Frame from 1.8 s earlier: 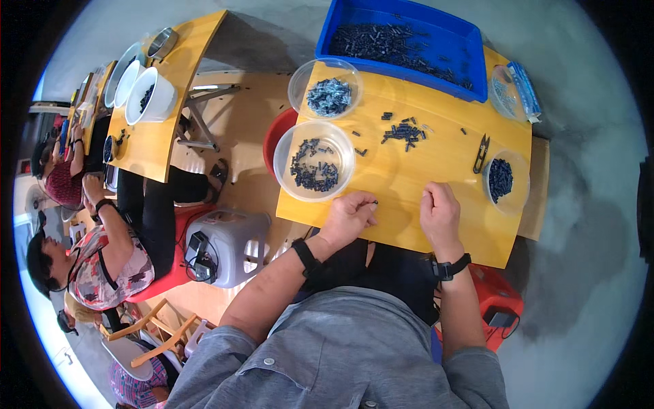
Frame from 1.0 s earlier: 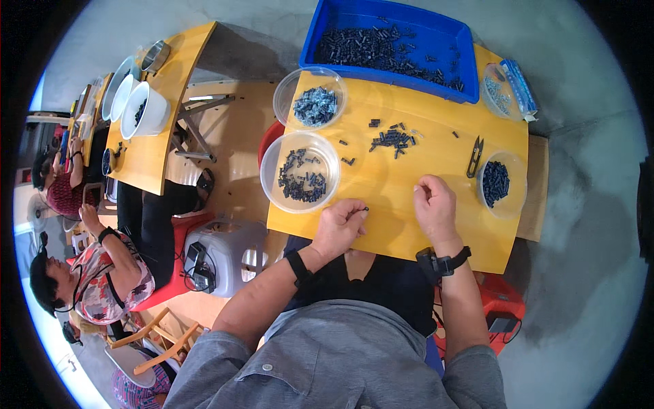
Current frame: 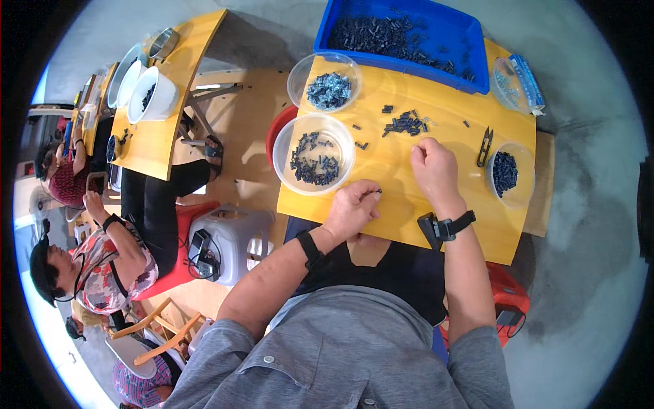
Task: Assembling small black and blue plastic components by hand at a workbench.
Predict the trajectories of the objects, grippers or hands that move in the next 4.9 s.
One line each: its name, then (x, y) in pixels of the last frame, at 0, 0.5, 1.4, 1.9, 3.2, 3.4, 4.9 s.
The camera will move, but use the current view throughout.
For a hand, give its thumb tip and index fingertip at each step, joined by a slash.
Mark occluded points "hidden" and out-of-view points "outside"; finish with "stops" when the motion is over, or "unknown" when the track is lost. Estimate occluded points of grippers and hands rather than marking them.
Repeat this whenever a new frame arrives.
black plastic sleeve with blue insert: (379, 191) (394, 205) (398, 216) (394, 208) (397, 200) (399, 199) hidden
left hand: (377, 196)/(378, 194) (389, 209)/(393, 207) (394, 221)/(400, 219) (392, 213)/(398, 212) (398, 206)/(401, 207) (396, 205)/(399, 204) (397, 218)/(407, 208)
right hand: (416, 149)/(420, 151) (433, 183)/(428, 178) (411, 214)/(409, 209) (405, 208)/(405, 204) (407, 197)/(404, 199) (420, 182)/(407, 203) (401, 199)/(392, 223)

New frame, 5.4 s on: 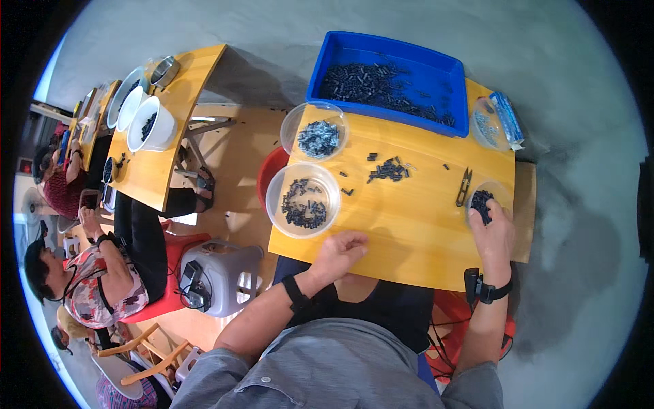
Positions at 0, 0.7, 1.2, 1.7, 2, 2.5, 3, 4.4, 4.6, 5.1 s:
black plastic sleeve with blue insert: (373, 154) (373, 154) (373, 154) (373, 154) (374, 155) (383, 145) (390, 197) (361, 260) (366, 258) (371, 265)
small cluster of black plastic tubes: (347, 191) (367, 180) (378, 174) (377, 175) hidden hidden hidden hidden hidden hidden
left hand: (363, 251)/(366, 243) (365, 244)/(364, 243) (365, 246)/(365, 243) (366, 245)/(366, 243) (367, 245)/(367, 243) (368, 243)/(367, 242) (366, 241)/(369, 238) (357, 261)/(362, 263) (363, 258)/(368, 259) (368, 267)/(374, 264)
right hand: (477, 211)/(485, 211) (346, 191)/(346, 183) (373, 195)/(372, 190) (393, 161)/(388, 155) (384, 154)/(379, 152) (388, 152)/(386, 145) (399, 200)/(393, 192) (418, 170)/(419, 167) (423, 172)/(425, 169) (418, 205)/(415, 202)

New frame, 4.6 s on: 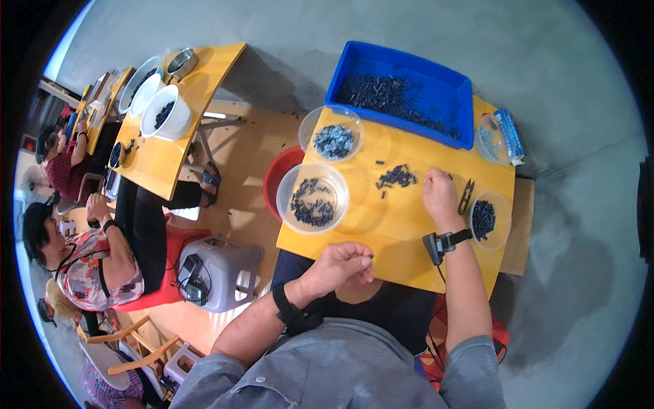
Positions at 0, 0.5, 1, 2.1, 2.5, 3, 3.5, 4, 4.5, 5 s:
black plastic sleeve with blue insert: (371, 258) (378, 261) (378, 266) (380, 267) (379, 265) (379, 259) (381, 259) (390, 263) (386, 263) (382, 262)
left hand: (367, 258)/(371, 260) (374, 264)/(380, 262) (376, 268)/(380, 268) (380, 268)/(383, 271) (379, 266)/(383, 268) (380, 263)/(382, 264) (383, 258)/(388, 261) (390, 264)/(395, 267) (384, 276)/(387, 278) (379, 266)/(382, 267)
right hand: (427, 181)/(429, 178) (422, 211)/(419, 208) (392, 256)/(386, 255) (391, 262)/(385, 263) (391, 258)/(385, 258) (389, 255)/(386, 256) (389, 258)/(389, 255) (397, 266)/(400, 264) (390, 279)/(391, 279) (393, 213)/(393, 215)

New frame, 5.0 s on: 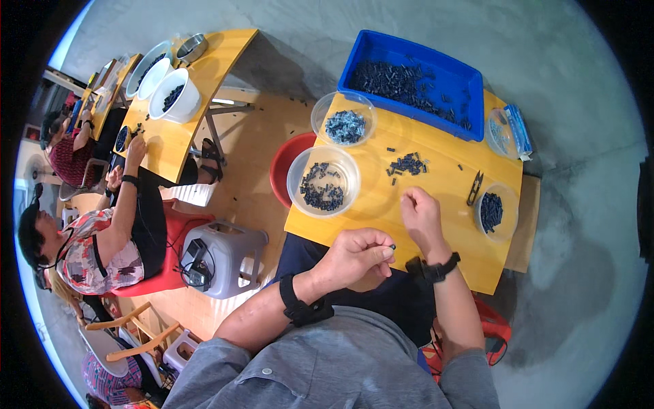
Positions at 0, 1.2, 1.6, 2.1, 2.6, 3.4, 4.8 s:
black plastic sleeve with blue insert: (392, 246) (388, 244) (392, 260) (395, 263) (394, 260) stops
small black plastic pin: hidden hidden (423, 245) (410, 262) (403, 261) (400, 256) hidden
left hand: (388, 251)/(392, 252) (383, 248)/(388, 244) (387, 265)/(392, 265) (391, 270)/(395, 265) (389, 266)/(395, 263) (391, 260)/(398, 262) (397, 258)/(403, 257)
right hand: (403, 200)/(403, 201) (426, 215)/(420, 215) (430, 242)/(424, 234) (418, 265)/(416, 256) (412, 262)/(408, 255) (410, 256)/(405, 250) (404, 254)/(401, 249)

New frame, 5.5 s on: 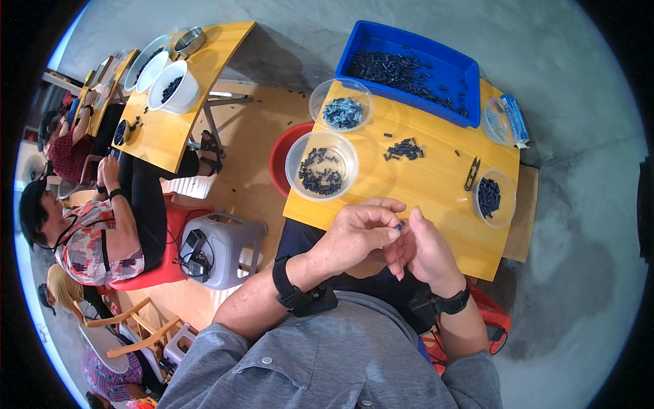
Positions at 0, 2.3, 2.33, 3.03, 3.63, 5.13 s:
black plastic sleeve with blue insert: hidden hidden hidden (407, 161) (419, 164) (389, 219)
left hand: (397, 232)/(398, 234) (373, 213)/(375, 215) (373, 213)/(375, 215) (372, 213)/(375, 215) (373, 212)/(375, 215) (389, 227)/(392, 219)
right hand: (419, 206)/(392, 240) (420, 161)/(419, 157) (419, 161)/(418, 156) (409, 162)/(411, 158) (425, 161)/(421, 161) (398, 222)/(393, 218)

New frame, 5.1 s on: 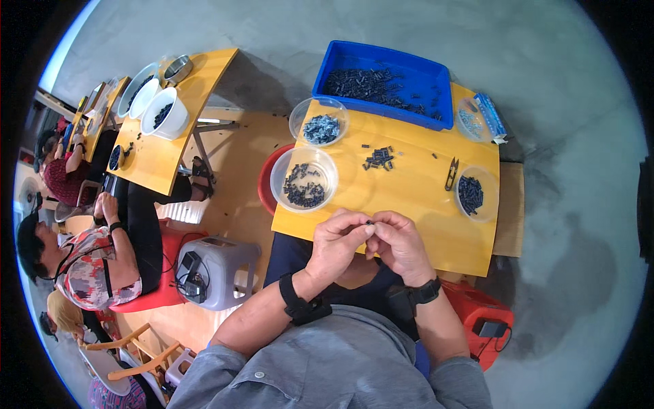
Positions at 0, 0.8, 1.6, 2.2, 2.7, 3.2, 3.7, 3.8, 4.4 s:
black plastic sleeve with blue insert: (370, 222) (364, 225) (359, 232) (367, 218) (371, 218) (370, 219) (369, 219) (370, 218) (378, 212)
small black plastic pin: hidden hidden hidden hidden (384, 204) (372, 215) (376, 213) stops
left hand: (370, 229)/(372, 222) (361, 227)/(364, 227) (356, 236)/(359, 234) (364, 220)/(368, 220) (368, 221)/(371, 220) (367, 222)/(371, 223) (370, 222)/(373, 223) (371, 221)/(375, 224) (377, 216)/(381, 219)
right hand: (379, 224)/(374, 221) (404, 179)/(403, 178) (405, 157)/(405, 156) (408, 178)/(405, 177) (391, 203)/(384, 203) (379, 213)/(373, 215) (376, 216)/(376, 213) (377, 215)/(376, 212) (383, 217)/(386, 210)

